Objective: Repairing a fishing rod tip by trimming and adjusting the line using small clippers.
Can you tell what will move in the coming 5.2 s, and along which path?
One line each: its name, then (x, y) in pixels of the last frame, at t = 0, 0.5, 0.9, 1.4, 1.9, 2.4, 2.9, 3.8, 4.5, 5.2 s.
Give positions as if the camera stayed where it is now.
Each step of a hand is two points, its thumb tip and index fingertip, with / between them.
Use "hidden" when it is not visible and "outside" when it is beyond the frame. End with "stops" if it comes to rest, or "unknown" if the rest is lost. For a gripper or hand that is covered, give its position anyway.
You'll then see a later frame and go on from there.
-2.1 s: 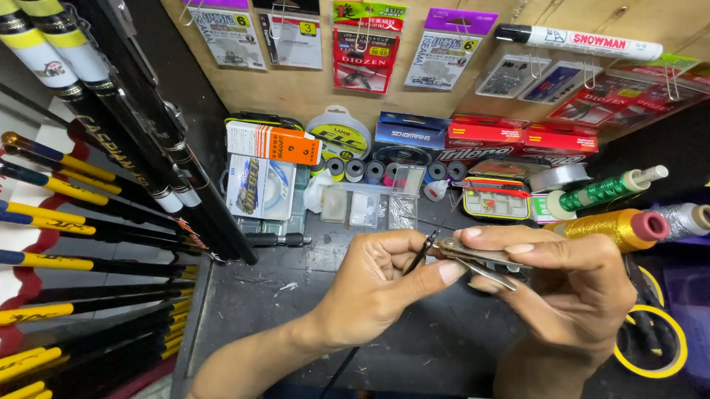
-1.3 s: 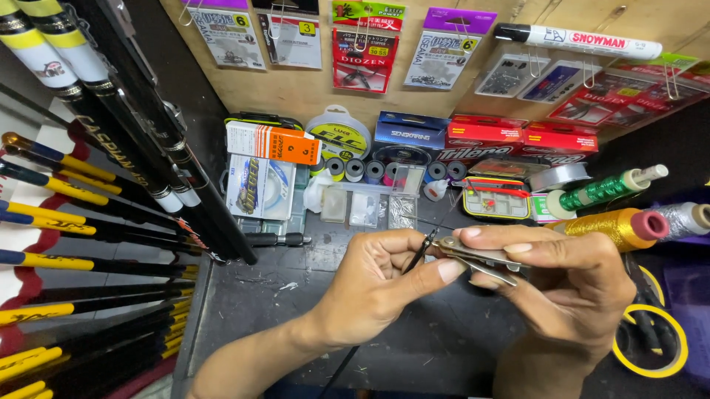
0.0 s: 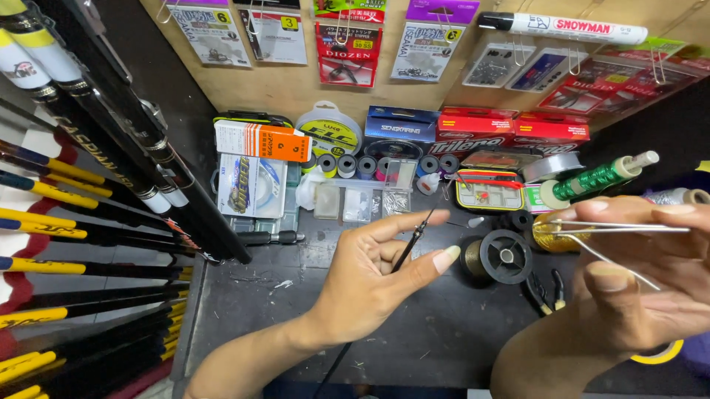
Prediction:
thin black fishing rod tip: (404, 255) (400, 286) (397, 316) (402, 364) outside outside outside outside outside (349, 331)
metal nail clippers: (605, 235) (637, 258) (530, 327) (452, 385) outside outside outside outside outside (486, 368)
left hand: (449, 258)/(451, 215) (381, 241)/(416, 244) (389, 325)/(399, 334) (397, 375)/(403, 364) outside/(414, 382) outside outside outside outside (371, 326)/(375, 319)
right hand: (606, 268)/(661, 219) (660, 275)/outside (551, 333)/(526, 298) (474, 379)/(453, 364) outside/(451, 391) outside/(509, 396) outside outside outside (490, 336)/(494, 331)

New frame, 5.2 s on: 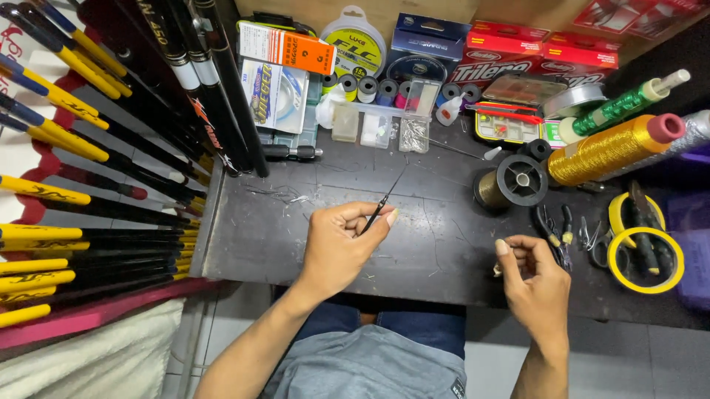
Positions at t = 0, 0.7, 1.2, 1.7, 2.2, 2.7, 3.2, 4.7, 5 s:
thin black fishing rod tip: (371, 221) (376, 229) (378, 224) (380, 214) (406, 198) (423, 164) (452, 146) (452, 130) (453, 132)
metal nail clippers: (498, 268) (506, 253) stops
left hand: (393, 215)/(396, 212) (390, 229)/(384, 228) (388, 230)/(386, 225) (386, 223)/(384, 223) (411, 210)/(410, 206) (445, 163)/(434, 158) (475, 130)/(463, 130) (469, 124)/(475, 86) (469, 124)/(478, 87)
right hand: (502, 247)/(506, 245) (436, 233)/(446, 225) (424, 199)/(429, 201) (475, 171)/(472, 181) (504, 171)/(511, 107) (515, 156)/(526, 127) (523, 134)/(553, 134) (493, 124)/(518, 124) (493, 125)/(518, 125)

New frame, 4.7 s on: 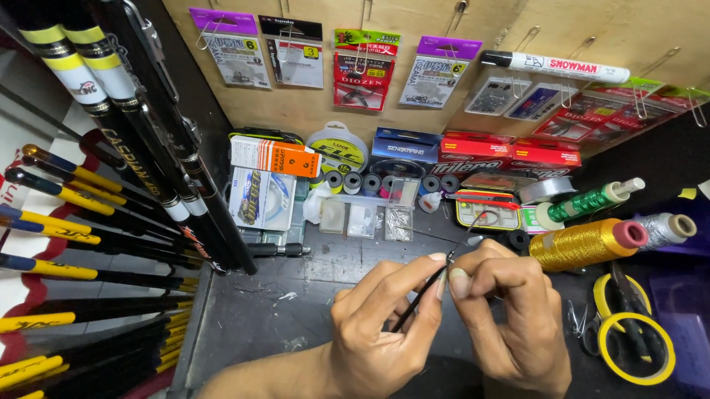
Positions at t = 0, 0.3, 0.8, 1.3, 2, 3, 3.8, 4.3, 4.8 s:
thin black fishing rod tip: (420, 295) (422, 295) (422, 294) (423, 289) (439, 285) (423, 276) (415, 274) stops
left hand: (436, 284)/(437, 259) (437, 283)/(440, 259) (438, 283)/(439, 256) (436, 285)/(436, 255) (441, 305)/(447, 270) (437, 290)/(416, 281) (434, 282)/(420, 270) (434, 281)/(418, 267) (433, 283)/(413, 272)
right hand: (459, 283)/(480, 290) (459, 283)/(480, 290) (461, 284)/(478, 292) (468, 279)/(491, 276) (475, 271)/(472, 278) (453, 263)/(454, 265) (456, 260)/(457, 262) (459, 266)/(460, 273) (471, 274)/(475, 283)

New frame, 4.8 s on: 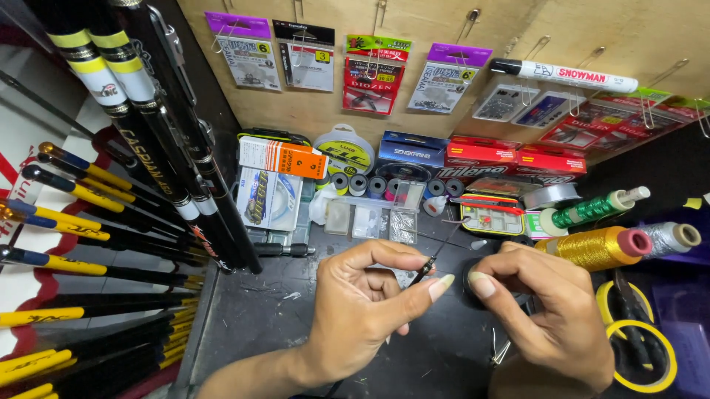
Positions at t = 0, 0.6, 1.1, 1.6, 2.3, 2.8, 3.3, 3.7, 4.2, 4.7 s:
thin black fishing rod tip: (420, 275) (415, 266) (402, 244) (391, 230) (386, 228) (387, 227) (391, 229) (395, 234) stops
thin metal needle: hidden hidden hidden hidden hidden hidden hidden (443, 257) (419, 242) (427, 244)
left hand: (440, 287)/(420, 275) (434, 271)/(414, 269) (418, 252)/(396, 251) (405, 236)/(386, 233) (398, 235)/(384, 228) (399, 233)/(383, 228) (404, 233)/(389, 231) (412, 237)/(392, 240) stops
right hand: (477, 278)/(481, 287) (462, 270)/(466, 276) (433, 221)/(428, 217) (393, 252)/(395, 255) (400, 245)/(401, 246) (388, 252)/(390, 251) (418, 232)/(425, 255) (463, 268)/(469, 267) (435, 252)/(441, 251) (441, 251)/(446, 250)

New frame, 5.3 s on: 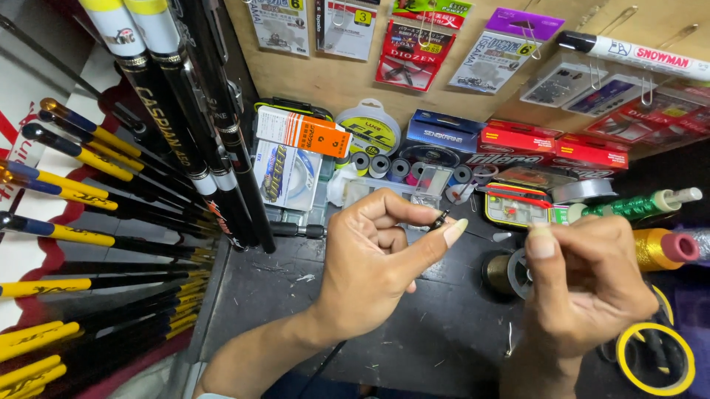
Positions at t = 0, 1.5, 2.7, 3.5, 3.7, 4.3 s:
thin black fishing rod tip: (435, 225) (437, 239) (438, 343) (437, 375) (425, 387) (442, 366)
metal nail clippers: (510, 341) (510, 341) (511, 372) outside outside outside
left hand: (454, 231)/(428, 232) (463, 245)/(441, 215) (430, 346)/(434, 339) (438, 358)/(441, 344) (414, 350)/(436, 342) (442, 358)/(444, 347)
right hand: (538, 228)/(542, 229) (452, 287)/(458, 302) (504, 347)/(504, 361) outside/(560, 354) outside/(541, 354) outside/(527, 361)

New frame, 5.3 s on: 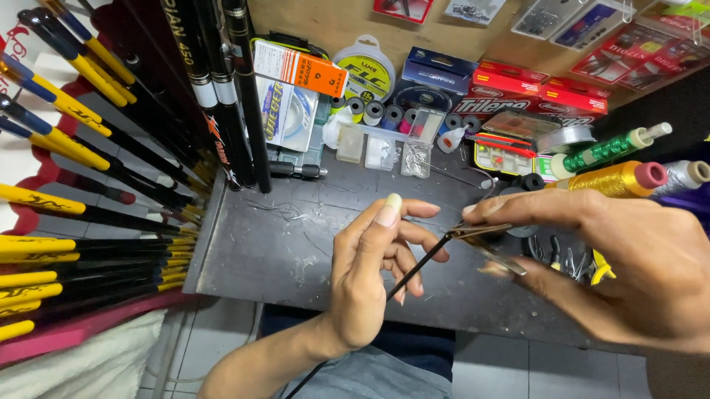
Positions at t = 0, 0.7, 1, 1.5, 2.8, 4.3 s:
metal nail clippers: (483, 238) (484, 239) (485, 238) (484, 238) (483, 238) (563, 216)
left hand: (386, 207)/(438, 215) (386, 206)/(437, 215) (385, 208)/(439, 220) (381, 216)/(445, 232) (382, 219)/(444, 232) (379, 211)/(429, 216)
right hand: (505, 259)/(489, 211) (505, 255)/(486, 212) (512, 253)/(489, 211) (508, 255)/(490, 212) (499, 258)/(487, 207) (568, 255)/(593, 181)

